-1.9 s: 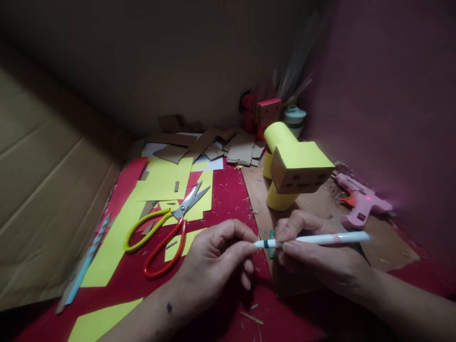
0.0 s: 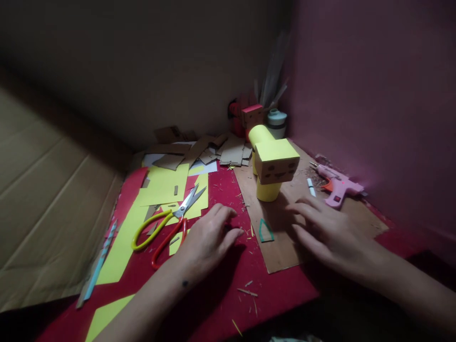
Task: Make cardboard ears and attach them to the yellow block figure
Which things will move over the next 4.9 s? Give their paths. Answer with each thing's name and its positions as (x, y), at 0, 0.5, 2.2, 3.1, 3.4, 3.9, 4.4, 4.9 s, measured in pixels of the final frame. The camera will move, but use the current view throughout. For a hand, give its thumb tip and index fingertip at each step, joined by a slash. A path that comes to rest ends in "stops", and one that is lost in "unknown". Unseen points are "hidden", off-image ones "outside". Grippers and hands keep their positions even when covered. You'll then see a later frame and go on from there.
pink hot glue gun: (340, 184) (340, 184) (336, 141) (345, 134) (343, 129) (336, 133) (340, 133) (345, 138)
left hand: (240, 228)/(238, 222) (252, 215)/(247, 212) (275, 194)/(267, 172) (275, 195)/(270, 178) stops
right hand: (298, 224)/(285, 214) (346, 197)/(349, 191) (318, 154)/(312, 131) (345, 162)/(319, 134) (350, 150)/(308, 131) (340, 152)/(299, 126) (344, 153)/(304, 129) (338, 160)/(304, 137)

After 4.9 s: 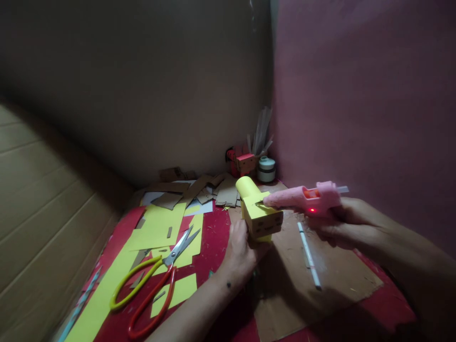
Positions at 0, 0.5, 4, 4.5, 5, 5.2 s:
pink hot glue gun: (311, 200) (313, 200) hidden (345, 205) (325, 220) (321, 221)

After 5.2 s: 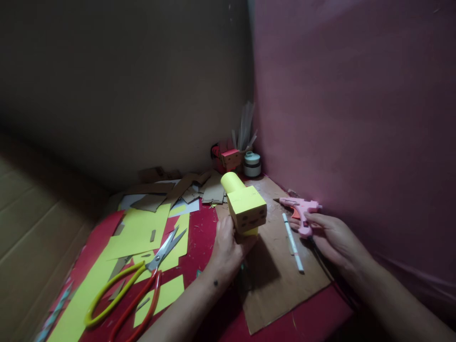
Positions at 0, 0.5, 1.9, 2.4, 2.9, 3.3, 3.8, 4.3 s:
pink hot glue gun: (302, 211) hidden (311, 229) stops
green-edged cardboard ear: hidden hidden (206, 286) (203, 253) (225, 190) (232, 189) (235, 191) (235, 191)
green-edged cardboard ear: (245, 278) (245, 278) (246, 277) (267, 258) (263, 183) (260, 183) (257, 184) (256, 186)
left hand: (255, 235)/(249, 219) (253, 237)/(250, 220) (207, 282)/(198, 280) (205, 247)/(200, 250) (224, 192)/(223, 189) (232, 189)/(233, 188) (235, 190)/(235, 189) (236, 191)/(236, 189)

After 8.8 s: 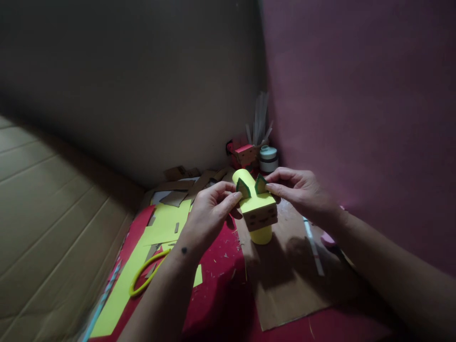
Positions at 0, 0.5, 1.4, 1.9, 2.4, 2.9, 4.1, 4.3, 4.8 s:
left hand: (244, 193)/(242, 196) (245, 195)/(244, 201) (246, 181)/(243, 188) (245, 181)/(247, 188) (243, 182)/(244, 192) (242, 184)/(241, 185) (248, 187)/(243, 195) (246, 185)/(243, 193) (263, 213)/(247, 193)
right hand: (265, 186)/(263, 186) (265, 185)/(263, 187) (257, 176)/(260, 184) (255, 175)/(262, 185) (253, 175)/(262, 187) (254, 176)/(261, 187) (261, 174)/(267, 188) (266, 172)/(270, 185) (259, 186)/(258, 188)

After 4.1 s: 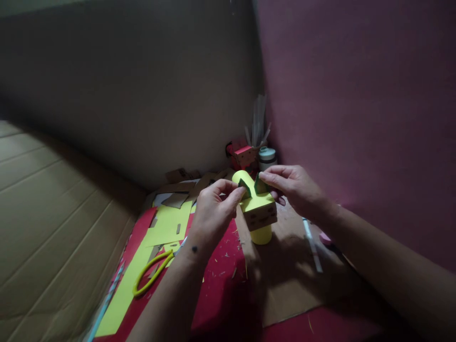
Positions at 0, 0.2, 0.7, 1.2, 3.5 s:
yellow block figure: (258, 208) (258, 208) (257, 208) (257, 207) (249, 203)
left hand: (247, 187)/(242, 196) (245, 186)/(243, 193) (262, 213)/(246, 194) (262, 211)/(247, 196) (256, 222)/(244, 186)
right hand: (259, 175)/(265, 188) (263, 173)/(268, 185) (257, 187)/(257, 189) (257, 189)/(256, 194) unknown

